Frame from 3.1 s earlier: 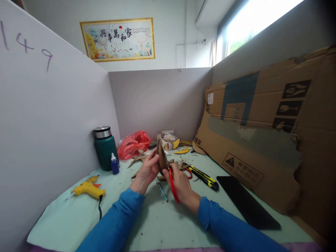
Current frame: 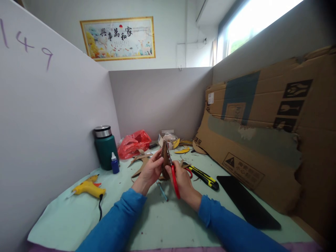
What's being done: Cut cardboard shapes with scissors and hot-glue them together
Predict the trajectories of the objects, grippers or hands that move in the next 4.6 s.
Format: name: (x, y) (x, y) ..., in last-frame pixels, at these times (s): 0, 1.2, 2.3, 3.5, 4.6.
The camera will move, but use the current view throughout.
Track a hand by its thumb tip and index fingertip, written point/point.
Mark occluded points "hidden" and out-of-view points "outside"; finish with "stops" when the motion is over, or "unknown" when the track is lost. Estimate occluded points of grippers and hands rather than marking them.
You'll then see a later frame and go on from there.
crescent-shaped brown cardboard piece: (165, 159) (167, 160) (166, 162) (158, 160) (162, 170)
red-handled scissors: (173, 169) (175, 167) (179, 163) (180, 181) (180, 181)
left hand: (164, 158)/(165, 149) (166, 160)/(167, 150) (163, 156)/(163, 147) (144, 146)/(153, 142) (145, 147)/(148, 151)
right hand: (167, 166)/(169, 168) (170, 164)/(171, 165) (174, 159)/(176, 162) (175, 158)/(178, 155) (178, 156)/(179, 154)

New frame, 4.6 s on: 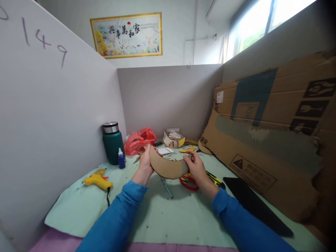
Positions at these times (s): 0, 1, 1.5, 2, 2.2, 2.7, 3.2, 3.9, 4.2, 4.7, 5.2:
crescent-shaped brown cardboard piece: (167, 168) (173, 165) (173, 166) (173, 167) (173, 168) (173, 165) (172, 163) (166, 159) (162, 159) (158, 157) (157, 158)
red-handled scissors: (186, 180) (186, 180) (186, 180) (186, 180) (186, 180) (186, 180) (186, 180) (186, 180) (186, 180) (184, 175) (182, 159)
left hand: (151, 144)/(154, 148) (158, 148)/(160, 148) (157, 147)/(160, 147) (155, 145)/(158, 150) (155, 144)/(158, 151) (157, 147)/(164, 148) (155, 147)/(165, 146) (152, 144)/(162, 143) (151, 143)/(157, 143) (147, 142)/(152, 142) (147, 142)/(153, 142)
right hand: (184, 155)/(185, 152) (191, 151)/(195, 145) (191, 151)/(195, 145) (190, 151)/(192, 147) (189, 152)/(188, 151) (190, 153)/(187, 156) (188, 154)/(187, 156) (180, 158)/(182, 160) (181, 160)/(180, 164) (186, 176)/(184, 169) (179, 164)/(180, 153)

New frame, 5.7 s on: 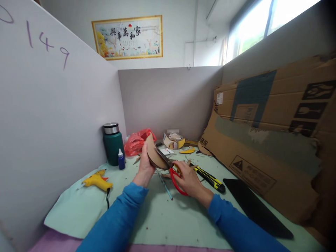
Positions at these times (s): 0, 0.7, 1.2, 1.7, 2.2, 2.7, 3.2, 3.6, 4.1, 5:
right hand: (173, 173)/(172, 164) (172, 173)/(171, 165) (172, 173)/(171, 165) (170, 174)/(170, 167) (170, 174)/(170, 167) (166, 177)/(170, 166) (168, 174)/(170, 169) (169, 174)/(170, 171) (169, 174)/(171, 173) (166, 177)/(170, 169)

